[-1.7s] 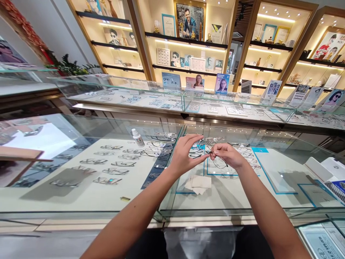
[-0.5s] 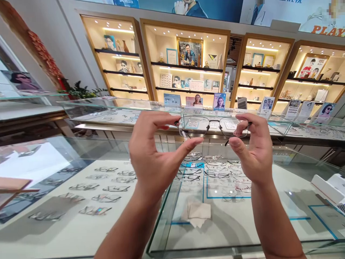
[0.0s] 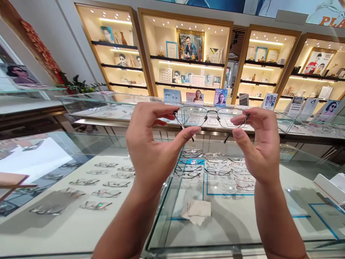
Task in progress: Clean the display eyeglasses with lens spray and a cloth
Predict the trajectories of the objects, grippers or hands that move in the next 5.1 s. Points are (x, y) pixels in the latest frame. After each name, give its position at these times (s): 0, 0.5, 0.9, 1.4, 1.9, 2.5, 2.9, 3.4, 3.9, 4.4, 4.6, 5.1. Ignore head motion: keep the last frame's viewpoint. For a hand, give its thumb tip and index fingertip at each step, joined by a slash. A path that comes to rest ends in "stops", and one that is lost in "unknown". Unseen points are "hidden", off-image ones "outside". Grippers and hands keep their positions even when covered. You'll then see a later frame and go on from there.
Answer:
left hand: (200, 127)/(183, 110) (197, 124)/(183, 106) (199, 122)/(183, 105) (209, 125)/(185, 107) (201, 123)/(185, 105) (207, 130)/(189, 107) (205, 128)/(187, 105) (206, 124)/(191, 101) (204, 124)/(182, 100) (206, 125)/(183, 103) (207, 126)/(184, 103) (209, 127)/(188, 104)
right hand: (234, 129)/(242, 113) (234, 127)/(238, 114) (234, 124)/(237, 111) (230, 126)/(233, 111) (232, 125)/(237, 113) (231, 125)/(235, 110) (230, 125)/(235, 111) (232, 126)/(244, 109) (228, 126)/(236, 107) (234, 123)/(240, 106) (247, 118)/(242, 110) (248, 117)/(236, 110)

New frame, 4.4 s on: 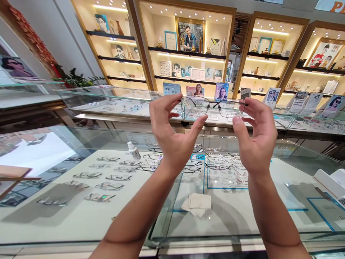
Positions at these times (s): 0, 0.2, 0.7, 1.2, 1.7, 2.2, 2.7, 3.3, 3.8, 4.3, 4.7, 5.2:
thin black-rimmed eyeglasses: (213, 107) (214, 108) (216, 110) (216, 109) (214, 110) (214, 110) (208, 108) (202, 107) (200, 136) (195, 148) (193, 149) (191, 153)
left hand: (207, 119)/(182, 96) (208, 120)/(184, 96) (210, 121)/(188, 96) (208, 118)/(188, 95) (206, 115)/(190, 99) (208, 118)/(188, 96) (207, 121)/(182, 92) (195, 111)/(179, 86) (205, 115)/(211, 130) (215, 128)/(209, 139) (196, 139)/(193, 139) (194, 153)/(192, 154)
right hand: (236, 117)/(242, 99) (250, 111)/(245, 103) (251, 110)/(238, 103) (247, 110)/(234, 105) (245, 107)/(232, 106) (242, 108)/(232, 102) (235, 109)/(225, 105) (229, 113)/(220, 106) (211, 133)/(202, 121) (214, 141)/(206, 144) (220, 157)/(220, 162) (218, 172)/(219, 175)

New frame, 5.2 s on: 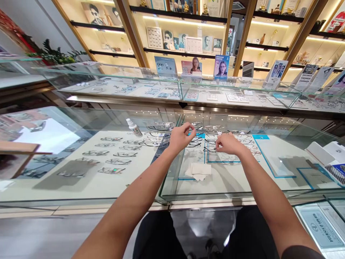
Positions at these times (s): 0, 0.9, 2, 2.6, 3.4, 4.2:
thin metal eyeglasses with a tag: (215, 132) (209, 131) (203, 133) (206, 133) (214, 132) (210, 131)
left hand: (194, 131)/(192, 131) (195, 127)/(195, 132) (206, 131)/(201, 136) (208, 133)/(204, 135) (194, 124)/(191, 126) (207, 137)/(208, 136)
right hand: (218, 148)/(218, 151) (219, 137)/(213, 140) (206, 133)/(206, 135) (209, 132)/(211, 133) (217, 131)/(221, 132) (214, 128)/(217, 131)

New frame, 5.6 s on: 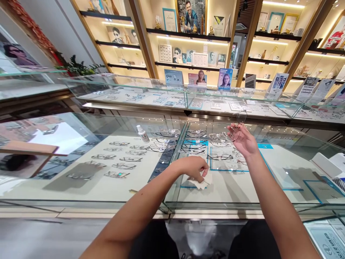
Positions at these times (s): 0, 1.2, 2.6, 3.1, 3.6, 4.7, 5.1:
thin metal eyeglasses with a tag: (236, 129) (231, 130) (216, 139) (220, 134) (220, 135) stops
small white lens spray bottle: (143, 135) hidden (204, 143) (155, 123) (143, 133) (142, 136) (142, 136)
beige cleaning cloth: (200, 181) (191, 176) (191, 176) (191, 176) (191, 176) (191, 176) (189, 178)
right hand: (239, 126)/(241, 126) (234, 130)/(235, 130) (215, 139)/(216, 141) (218, 136)/(221, 139) (218, 136)/(221, 138) (222, 134)/(224, 135) (221, 134)/(224, 135)

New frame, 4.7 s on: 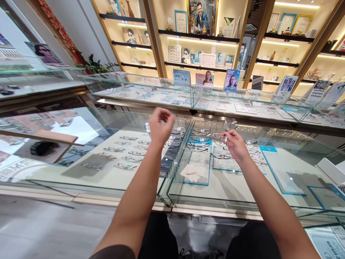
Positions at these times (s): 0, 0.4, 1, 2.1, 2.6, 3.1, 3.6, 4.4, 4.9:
thin metal eyeglasses with a tag: (226, 134) (226, 133) (226, 134) (221, 136) (219, 135) (217, 136) (217, 136) (213, 134) (212, 137)
beige cleaning cloth: (192, 173) (191, 175) (195, 169) (216, 143) (217, 147) (215, 147) (215, 148) (209, 136) (209, 137)
left hand: (173, 117)/(169, 117) (199, 178)/(198, 170) (200, 162)/(200, 160) (217, 141)/(212, 141) (221, 146)/(223, 148) (215, 140)/(212, 150) (221, 146)/(220, 144) (204, 129)/(204, 142) (213, 139)/(210, 138)
right hand: (225, 133)/(227, 135) (225, 133)/(227, 135) (225, 133)/(228, 135) (221, 135)/(222, 138) (219, 137)/(221, 140) (218, 139)/(219, 141) (218, 138)/(218, 139) (217, 139)/(218, 144) (214, 142)/(216, 147)

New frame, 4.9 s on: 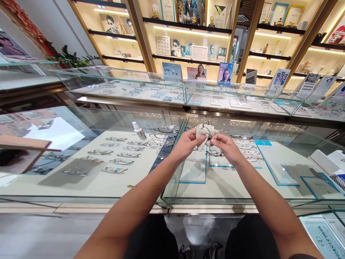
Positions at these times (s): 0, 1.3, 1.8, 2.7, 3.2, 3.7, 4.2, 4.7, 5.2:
thin metal eyeglasses with a tag: (208, 134) (207, 137) (206, 137) (213, 133) (213, 133) (212, 82) (214, 85) (219, 85) (220, 85)
beige cleaning cloth: (204, 135) (203, 138) (200, 137) (191, 170) stops
left hand: (209, 137)/(206, 136) (211, 143)/(206, 138) (198, 127)/(200, 139) (209, 139)/(203, 132) (213, 137)/(206, 122) (203, 87)/(182, 66) (206, 91)/(185, 74) (208, 91)/(189, 78) (210, 94)/(193, 78)
right hand: (210, 139)/(212, 144) (209, 141)/(212, 146) (209, 142)/(210, 147) (223, 133)/(223, 137) (218, 132)/(220, 138) (240, 101)/(250, 78) (233, 100)/(240, 83) (239, 97)/(244, 84) (239, 96)/(244, 84)

